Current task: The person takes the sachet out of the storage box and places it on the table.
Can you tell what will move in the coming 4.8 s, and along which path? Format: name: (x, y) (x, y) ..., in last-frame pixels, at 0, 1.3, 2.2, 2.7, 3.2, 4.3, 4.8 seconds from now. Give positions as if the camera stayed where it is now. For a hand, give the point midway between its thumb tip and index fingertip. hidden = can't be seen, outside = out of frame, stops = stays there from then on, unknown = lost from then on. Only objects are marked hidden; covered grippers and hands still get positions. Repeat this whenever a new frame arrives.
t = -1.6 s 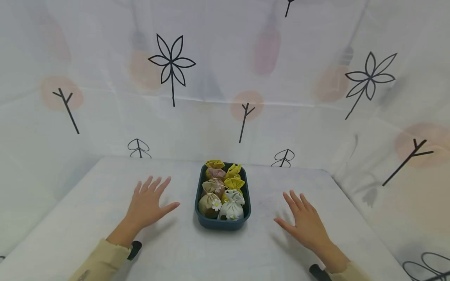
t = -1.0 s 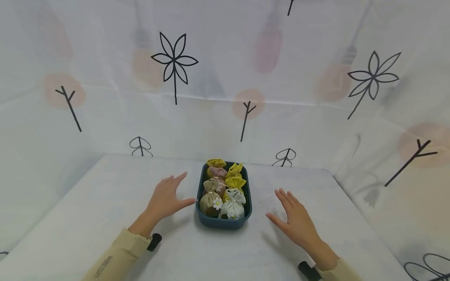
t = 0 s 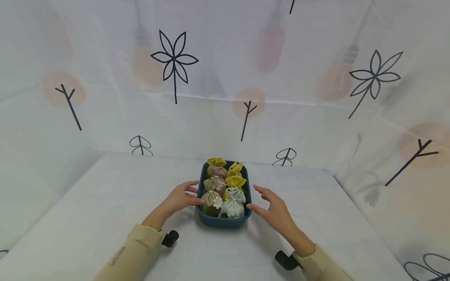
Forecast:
pale gray-green sachet: (233, 205) (232, 206) (234, 204) (237, 199) (244, 194) (267, 186) (268, 182)
right hand: (257, 197) (238, 197) (243, 190) (247, 182) (256, 177) (280, 169) (281, 166)

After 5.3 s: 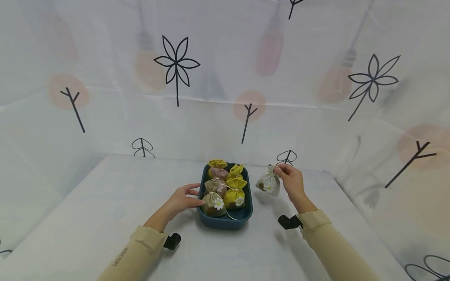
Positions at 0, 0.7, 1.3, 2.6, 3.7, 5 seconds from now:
right hand: (282, 168) (282, 172) (286, 173) (281, 184) (260, 181) (241, 181)

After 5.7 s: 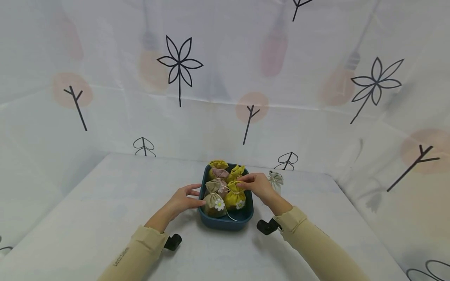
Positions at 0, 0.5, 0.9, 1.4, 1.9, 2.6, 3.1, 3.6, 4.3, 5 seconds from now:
yellow sachet with daisy: (236, 196) (236, 193) (237, 190) (242, 192) (252, 196) (270, 199) (281, 200) (290, 201) (293, 196) (293, 195)
right hand: (243, 183) (247, 178) (248, 174) (255, 175) (266, 178) (286, 182) (297, 183) (305, 185) (309, 181) (311, 181)

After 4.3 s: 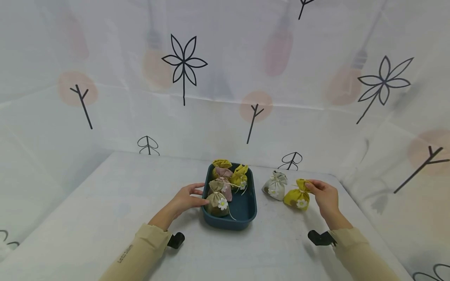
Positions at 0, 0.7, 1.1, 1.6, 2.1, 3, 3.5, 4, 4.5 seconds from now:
right hand: (314, 182) (315, 181) (319, 178) (312, 181) (301, 181) (278, 175) (269, 168) (258, 165) (254, 166)

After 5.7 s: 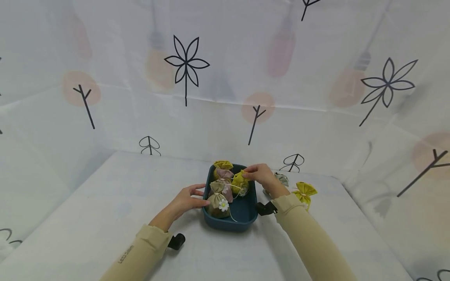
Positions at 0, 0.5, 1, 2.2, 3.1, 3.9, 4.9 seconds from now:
yellow sachet with daisy: (240, 183) (242, 180) (243, 182) (277, 200) (280, 202) (277, 205) (277, 205)
right hand: (250, 174) (253, 167) (255, 167) (292, 186) (295, 187) (297, 184) (281, 177)

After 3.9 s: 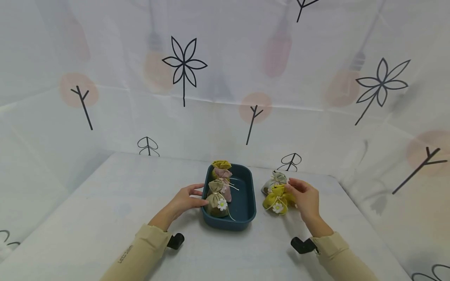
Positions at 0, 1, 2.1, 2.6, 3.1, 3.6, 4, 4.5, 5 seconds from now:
right hand: (295, 183) (279, 176) (260, 167) (252, 164) (245, 159) (238, 159) (233, 162) stops

